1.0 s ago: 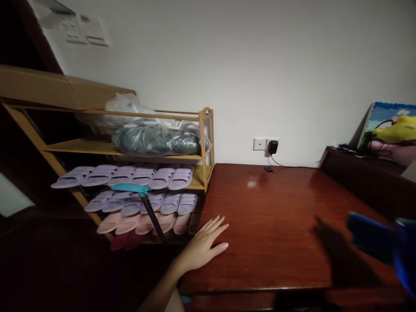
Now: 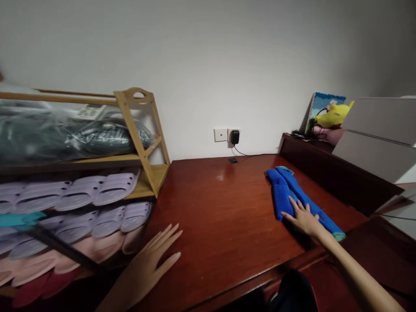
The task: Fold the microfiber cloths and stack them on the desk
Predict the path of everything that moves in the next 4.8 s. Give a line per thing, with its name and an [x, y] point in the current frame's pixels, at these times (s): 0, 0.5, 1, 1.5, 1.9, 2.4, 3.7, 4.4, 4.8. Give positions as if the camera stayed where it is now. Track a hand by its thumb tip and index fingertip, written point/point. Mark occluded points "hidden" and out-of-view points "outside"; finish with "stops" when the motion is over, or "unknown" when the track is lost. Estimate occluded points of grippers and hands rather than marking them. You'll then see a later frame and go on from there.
blue microfiber cloth: [280, 195] [274, 171] [275, 166] [256, 177] [233, 237] [224, 244] [210, 256] [208, 255] [212, 250]
rolled blue cloths with green edges: [309, 204] [294, 176] [295, 173] [291, 174] stops
left hand: [176, 255]/[182, 231] [176, 255]/[182, 231] [177, 251]/[183, 229] [176, 255]/[182, 233] [188, 288]/[198, 252] outside/[234, 275] [162, 290]/[174, 276] [193, 226]/[205, 218] [216, 215]/[218, 202]
right hand: [283, 212]/[289, 197] [276, 180]/[280, 172] [277, 176]/[284, 171] [261, 194]/[254, 187] [237, 298]/[228, 267] [250, 213]/[238, 203] [219, 195]/[219, 195] [223, 218]/[236, 225] [235, 218]/[243, 222]

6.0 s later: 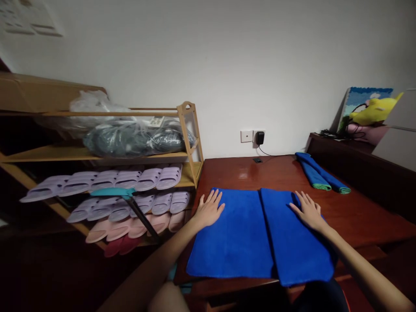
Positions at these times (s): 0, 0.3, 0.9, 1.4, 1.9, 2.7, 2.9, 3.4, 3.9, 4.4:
blue microfiber cloth: [261, 234] [259, 235] [262, 233] [259, 234] [260, 234] [260, 228] [260, 231] [261, 231] [258, 224] [264, 222]
left hand: [224, 204]/[222, 194] [221, 206]/[219, 195] [221, 206]/[220, 195] [214, 207]/[212, 196] [217, 206]/[215, 195] [213, 205]/[212, 194] [213, 205]/[212, 194] [210, 202]/[210, 192] [212, 198]/[209, 189] [213, 200]/[209, 189]
right hand: [292, 203]/[296, 192] [302, 193]/[302, 196] [301, 194]/[299, 192] [301, 190]/[299, 184] [306, 202]/[306, 191] [317, 192]/[321, 185] [318, 194]/[322, 187] [308, 190]/[309, 185] [303, 187]/[304, 180] [310, 187]/[313, 181]

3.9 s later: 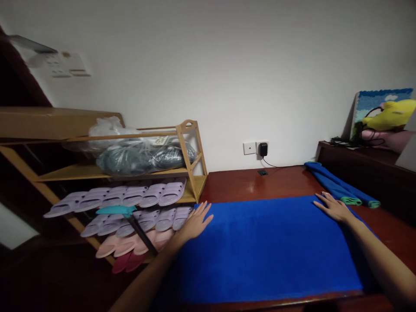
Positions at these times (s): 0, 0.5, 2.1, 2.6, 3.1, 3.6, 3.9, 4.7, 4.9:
blue microfiber cloth: [263, 248] [271, 246] stops
left hand: [213, 216]/[211, 205] [214, 218]/[211, 206] [197, 274]/[201, 245] [197, 275]/[201, 245] [195, 276]/[199, 246] [193, 261]/[198, 235] [212, 223]/[210, 209] [212, 216]/[210, 205] [218, 211]/[216, 200]
right hand: [316, 203]/[317, 194] [325, 203]/[328, 195] outside unknown

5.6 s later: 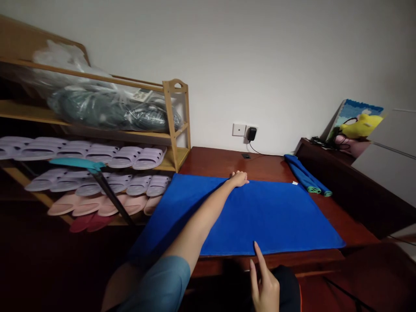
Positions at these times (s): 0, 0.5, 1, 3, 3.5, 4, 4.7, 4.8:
blue microfiber cloth: [242, 214] [246, 215] [237, 216] [221, 182] hidden [223, 236] [218, 224] [219, 225]
left hand: [249, 183]/[247, 182] [250, 173]/[249, 171] [237, 164]/[240, 162] [162, 107]/[166, 119] [74, 69]/[107, 103] unknown
right hand: [252, 268]/[258, 246] [262, 267]/[260, 251] [288, 241]/[292, 233] [330, 145]/[331, 138] unknown

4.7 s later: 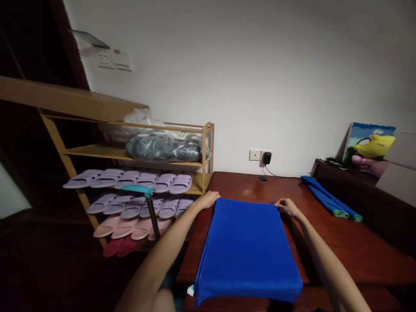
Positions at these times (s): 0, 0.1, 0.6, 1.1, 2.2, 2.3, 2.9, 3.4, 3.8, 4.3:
blue microfiber cloth: [248, 244] [249, 247] [248, 248] [248, 249] [249, 236] [248, 240] [246, 237] [244, 225] [246, 224] [239, 204]
left hand: [222, 195]/[217, 201] [221, 197]/[218, 202] [242, 206]/[244, 198] [238, 209]/[235, 199] [234, 214]/[230, 202] [234, 227]/[233, 210] [231, 257]/[234, 232] [231, 243]/[232, 223] [235, 244]/[237, 223] [231, 220]/[231, 206]
right hand: [274, 204]/[277, 207] [273, 204]/[275, 208] [250, 205]/[250, 195] [254, 210]/[258, 200] [257, 214]/[263, 202] [259, 226]/[262, 210] [264, 261]/[264, 232] [261, 246]/[262, 223] [258, 245]/[260, 223] [249, 218]/[252, 205]

